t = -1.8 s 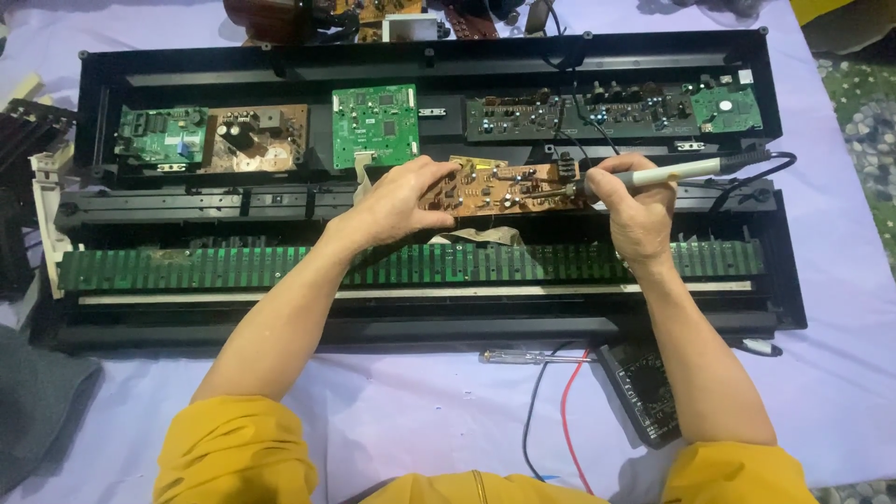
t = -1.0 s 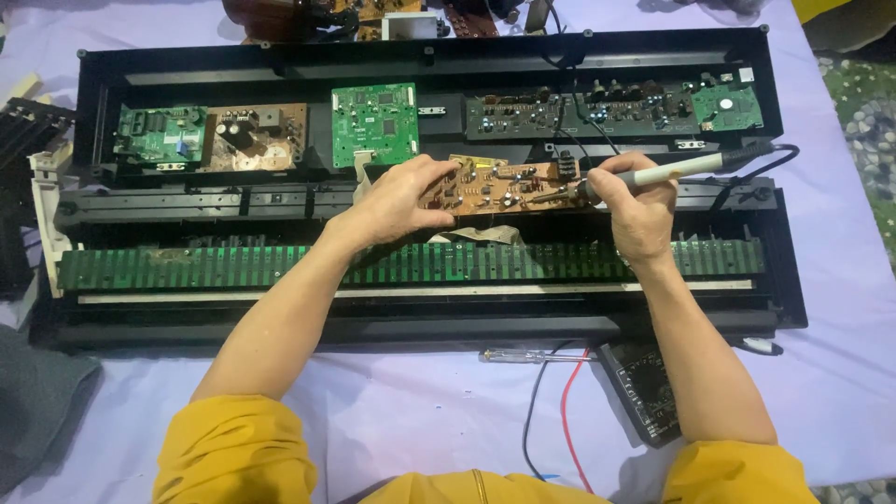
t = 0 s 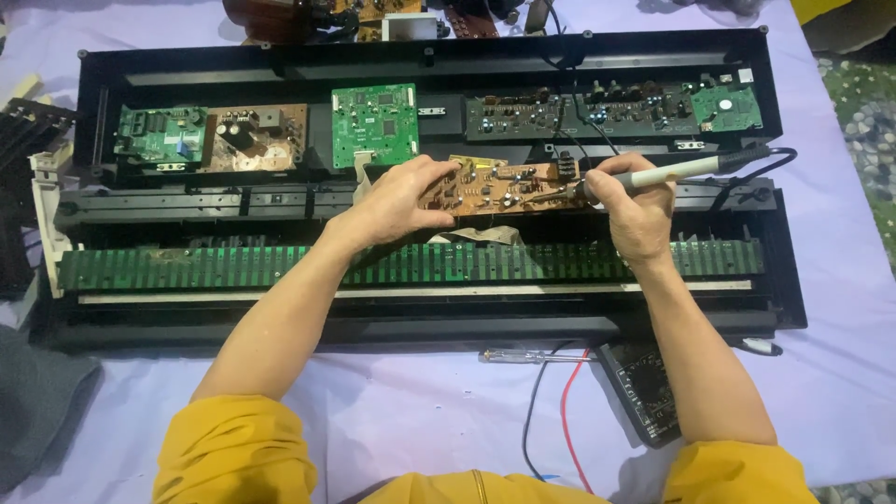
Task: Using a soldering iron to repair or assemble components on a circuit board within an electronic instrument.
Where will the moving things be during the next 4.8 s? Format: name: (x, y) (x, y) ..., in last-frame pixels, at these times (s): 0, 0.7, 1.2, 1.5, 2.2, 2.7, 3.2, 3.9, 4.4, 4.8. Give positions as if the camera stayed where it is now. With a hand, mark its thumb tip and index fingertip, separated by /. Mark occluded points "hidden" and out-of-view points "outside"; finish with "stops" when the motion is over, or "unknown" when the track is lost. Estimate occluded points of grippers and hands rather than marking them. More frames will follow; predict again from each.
soldering iron with pale handle: (652, 175) (655, 175) (651, 176) (653, 175) (652, 176) (654, 176) (678, 173) (687, 176) stops
right hand: (584, 174)/(587, 175) (590, 172)/(592, 173) (586, 170)/(589, 175) (589, 170)/(591, 172) (589, 171)/(592, 174) (589, 171)/(593, 173) (618, 162)/(620, 172) stops

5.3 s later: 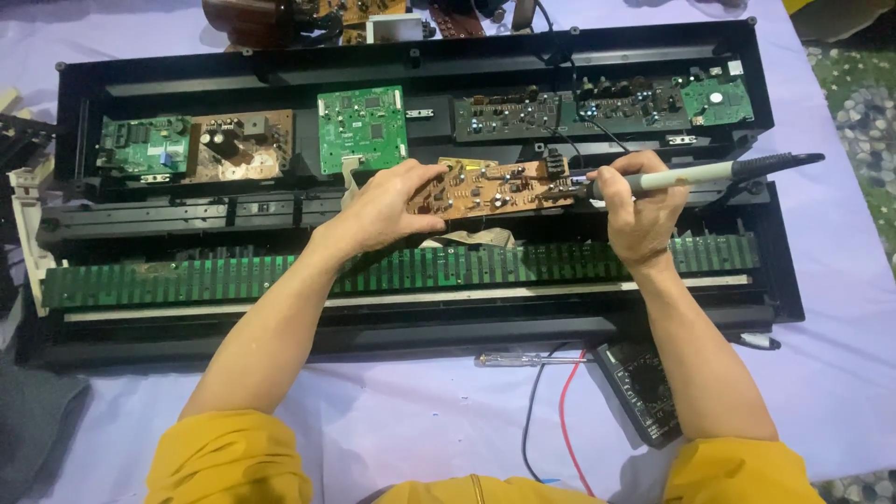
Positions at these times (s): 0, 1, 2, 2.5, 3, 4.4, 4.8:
soldering iron with pale handle: (662, 179) (655, 187) (641, 200) (654, 189) (662, 189) (660, 192) (653, 196)
right hand: (601, 164)/(603, 177) (598, 170)/(601, 182) (582, 179)/(585, 190) (599, 172)/(600, 186) (605, 170)/(608, 184) (606, 170)/(609, 186) (599, 170)/(602, 185)

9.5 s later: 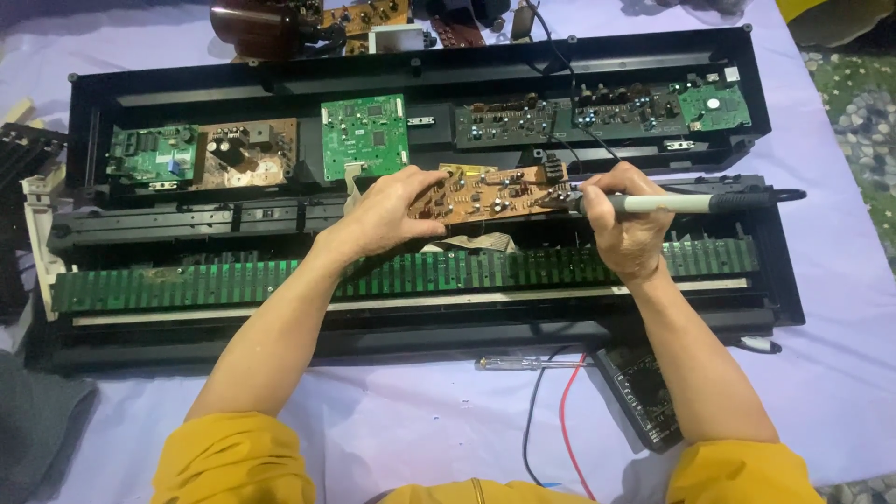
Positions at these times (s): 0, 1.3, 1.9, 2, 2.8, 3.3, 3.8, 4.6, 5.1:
right hand: (590, 180)/(589, 195) (568, 185)/(572, 189) (569, 186)/(574, 188) (567, 186)/(572, 189) (570, 185)/(576, 190) (570, 185)/(575, 189) (570, 183)/(576, 189) (575, 180)/(579, 186) (579, 179)/(584, 187)

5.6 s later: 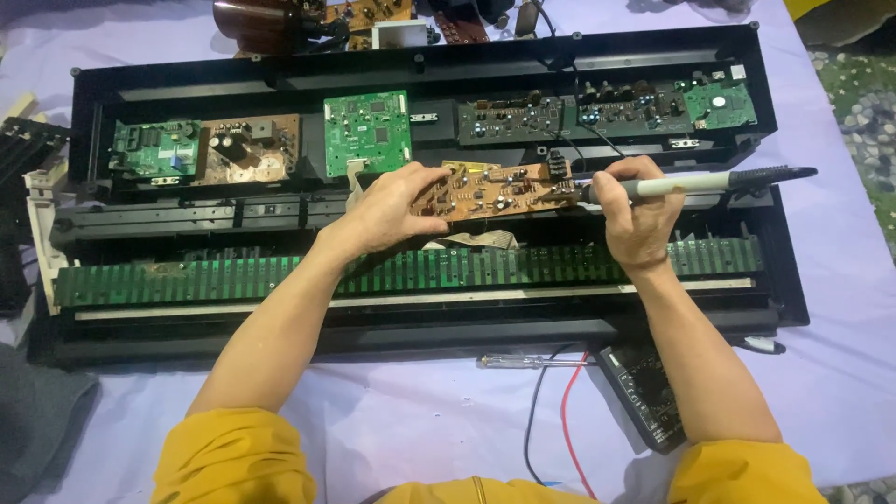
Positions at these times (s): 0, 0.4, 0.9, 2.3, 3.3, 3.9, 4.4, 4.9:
soldering iron with pale handle: (659, 186) (652, 187) (651, 189) (665, 189) (639, 185) stops
right hand: (600, 169)/(602, 182) (594, 172)/(598, 182) (594, 172)/(598, 183) (607, 168)/(610, 182) (569, 182)/(576, 176) stops

